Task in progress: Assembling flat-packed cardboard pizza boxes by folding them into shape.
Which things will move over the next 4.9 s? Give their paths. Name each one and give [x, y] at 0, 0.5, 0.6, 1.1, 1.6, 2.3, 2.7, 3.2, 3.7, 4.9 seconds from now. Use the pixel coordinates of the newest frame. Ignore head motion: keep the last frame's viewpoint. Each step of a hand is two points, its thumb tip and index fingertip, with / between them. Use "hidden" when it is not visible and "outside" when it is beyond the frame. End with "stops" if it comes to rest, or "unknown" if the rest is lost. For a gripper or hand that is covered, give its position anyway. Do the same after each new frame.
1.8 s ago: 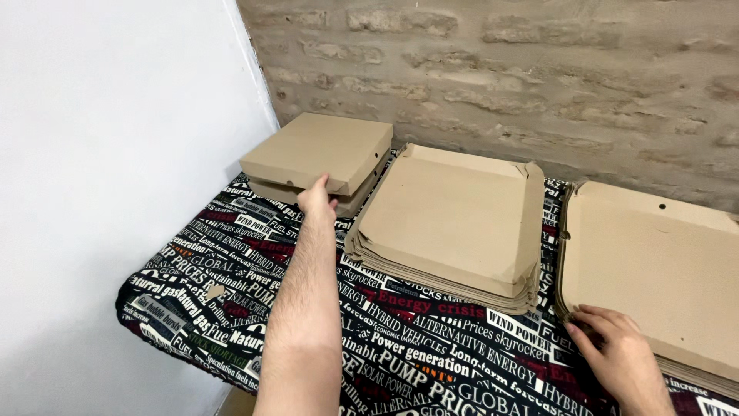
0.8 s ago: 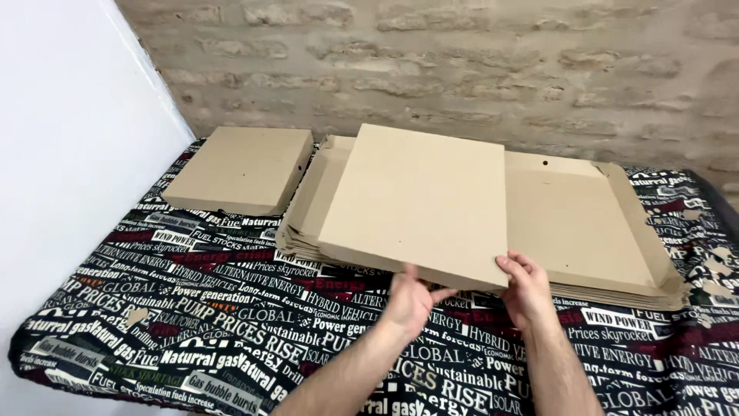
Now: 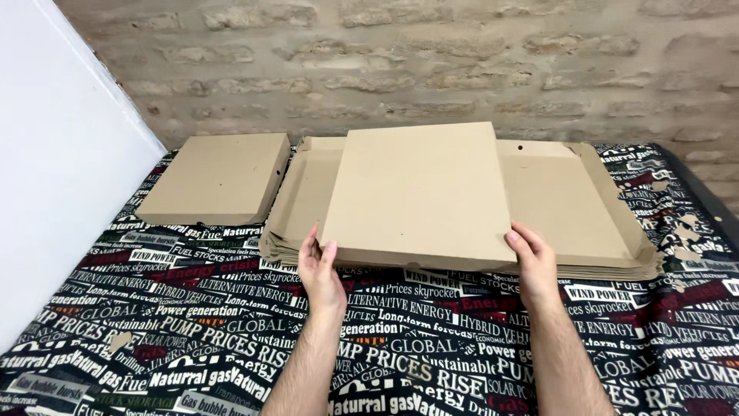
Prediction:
cardboard pizza box lid: [419, 193] [442, 147] [479, 133] [704, 129] [646, 228] stops
cardboard pizza box base tray: hidden [426, 276] [416, 264] [427, 224] [434, 225] [459, 191] [462, 197] [455, 200] [458, 197] [436, 241]
left hand: [334, 242]/[314, 228] [334, 251]/[325, 222] [345, 246]/[333, 221] [360, 256]/[345, 258] [353, 250]/[340, 254] [397, 279]/[371, 246] [419, 285]/[411, 278] [420, 288]/[417, 286] [416, 290]/[421, 286] [338, 249]/[338, 238]
right hand: [506, 232]/[512, 222] [541, 233]/[563, 205] [577, 236]/[616, 209] [594, 207]/[602, 192] [521, 223]/[518, 228] [515, 230]/[503, 227] [484, 249]/[490, 240] [475, 245]/[482, 236] [474, 245]/[483, 235] [527, 233]/[502, 242]

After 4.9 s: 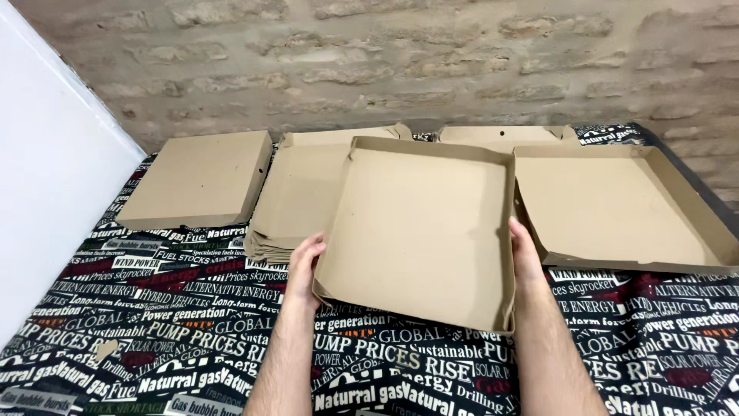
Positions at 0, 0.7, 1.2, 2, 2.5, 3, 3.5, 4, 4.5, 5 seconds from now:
cardboard pizza box base tray: [420, 231] [441, 188] [438, 187] [409, 193] [420, 235] [406, 208] [403, 226] [413, 226] [445, 189] [432, 188]
left hand: [323, 245]/[323, 233] [401, 277]/[384, 257] [402, 279]/[399, 276] [340, 247]/[334, 237] [325, 245]/[327, 239] [352, 248]/[352, 235] [309, 240]/[317, 231] [292, 230]/[327, 227] [412, 287]/[400, 266] [410, 283]/[409, 277]
right hand: [508, 218]/[485, 229] [471, 228]/[476, 224] [467, 228]/[471, 221] [480, 226]/[462, 217] [504, 227]/[494, 231] [467, 230]/[464, 231] [544, 205]/[499, 209] [496, 217]/[489, 223] [476, 224]/[480, 219] [460, 226]/[465, 220]

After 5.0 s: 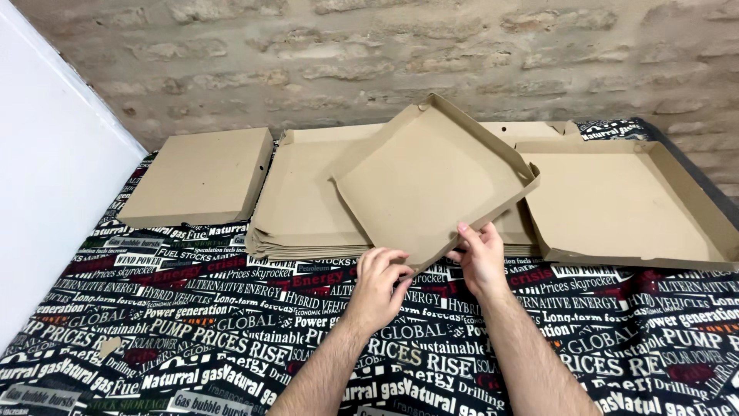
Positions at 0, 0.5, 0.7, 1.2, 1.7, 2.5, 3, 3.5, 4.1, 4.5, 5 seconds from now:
cardboard pizza box base tray: [433, 185] [437, 181] [415, 195] [399, 216] [415, 217] [389, 239] [402, 194] [415, 222] [423, 188] [437, 184] [404, 190]
left hand: [411, 280]/[411, 274] [366, 246]/[345, 236] [351, 244]/[347, 236] [351, 246]/[346, 245] [258, 251]/[309, 229] [300, 233]/[308, 236] [359, 249]/[355, 238] [335, 236]/[329, 236] [361, 251]/[337, 233] [401, 271]/[391, 269] [350, 247]/[343, 236]
right hand: [461, 223]/[467, 217] [493, 223]/[492, 213] [496, 220]/[492, 212] [480, 224]/[481, 216] [494, 219]/[498, 211] [562, 204]/[499, 203] [444, 235]/[449, 229] [527, 210]/[499, 220] [454, 232]/[458, 226] [458, 227]/[470, 232] [492, 229]/[483, 214]

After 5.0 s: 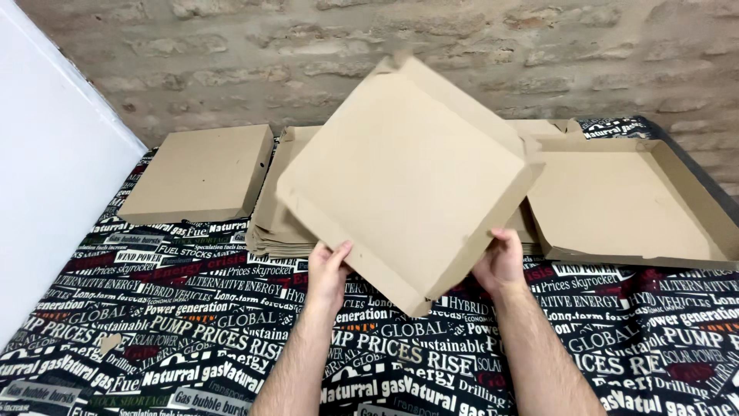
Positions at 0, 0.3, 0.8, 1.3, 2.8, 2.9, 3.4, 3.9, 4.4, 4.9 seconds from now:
cardboard pizza box lid: [630, 201] [630, 201] [630, 201] [630, 201] [632, 201] [628, 199] [433, 199] [405, 195] [420, 184] [447, 181]
cardboard pizza box base tray: [408, 185] [386, 199] [337, 186] [337, 186] [301, 190] stops
left hand: [351, 243]/[344, 233] [344, 233]/[335, 226] [331, 234]/[336, 241] [346, 237]/[350, 256] [357, 242]/[350, 236] [361, 245]/[354, 237] [382, 243]/[382, 236] [360, 240]/[360, 232] [359, 244]/[361, 231] [400, 268]/[394, 267]
right hand: [493, 226]/[485, 211] [483, 218]/[478, 211] [457, 227]/[450, 222] [451, 233]/[448, 231] [544, 244]/[551, 246] [546, 233]/[546, 234] [392, 277]/[393, 269] [425, 268]/[433, 269] [459, 228]/[453, 226] [464, 227]/[462, 220]

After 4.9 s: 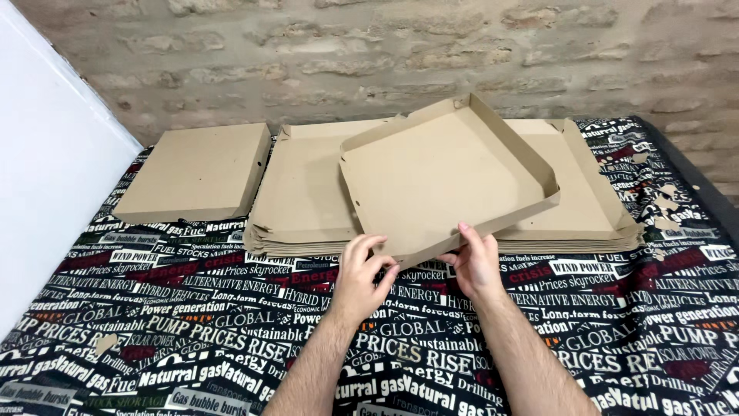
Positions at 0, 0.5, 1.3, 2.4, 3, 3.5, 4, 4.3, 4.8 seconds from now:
cardboard pizza box lid: [446, 180] [457, 179] [440, 184] [458, 175] [437, 232] [418, 180] [446, 182] [442, 178] [447, 203]
left hand: [398, 267]/[392, 266] [377, 257]/[373, 247] [350, 240]/[348, 232] [393, 274]/[388, 268] [339, 239]/[335, 232] [345, 239]/[331, 223] [405, 276]/[390, 267] [405, 275]/[406, 273] [302, 232]/[321, 230]
right hand: [462, 226]/[460, 219] [484, 223]/[481, 218] [567, 218]/[503, 173] [495, 221]/[499, 217] [558, 205]/[515, 208] [462, 231]/[462, 209] [468, 225]/[476, 217] [466, 223]/[477, 214] [531, 213]/[508, 218]

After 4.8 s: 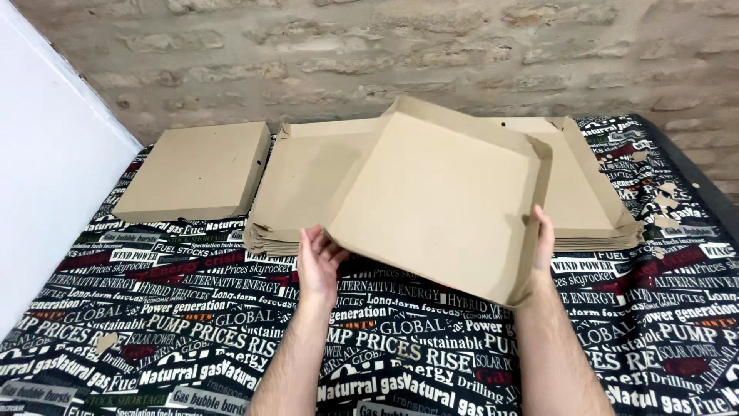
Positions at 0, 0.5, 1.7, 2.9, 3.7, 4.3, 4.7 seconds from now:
cardboard pizza box lid: [445, 202] [423, 193] [446, 179] [530, 178] [515, 173] stops
left hand: [301, 231]/[320, 229] [321, 235]/[322, 228] [405, 282]/[403, 279] [390, 271]/[393, 268] [380, 264]/[382, 259] [199, 206]/[210, 218] [212, 187]/[211, 203]
right hand: [528, 212]/[506, 217] [584, 213]/[508, 181] [472, 219]/[484, 209] [540, 230]/[548, 238] [511, 222]/[521, 239] [501, 219]/[514, 241] [497, 222]/[510, 247]

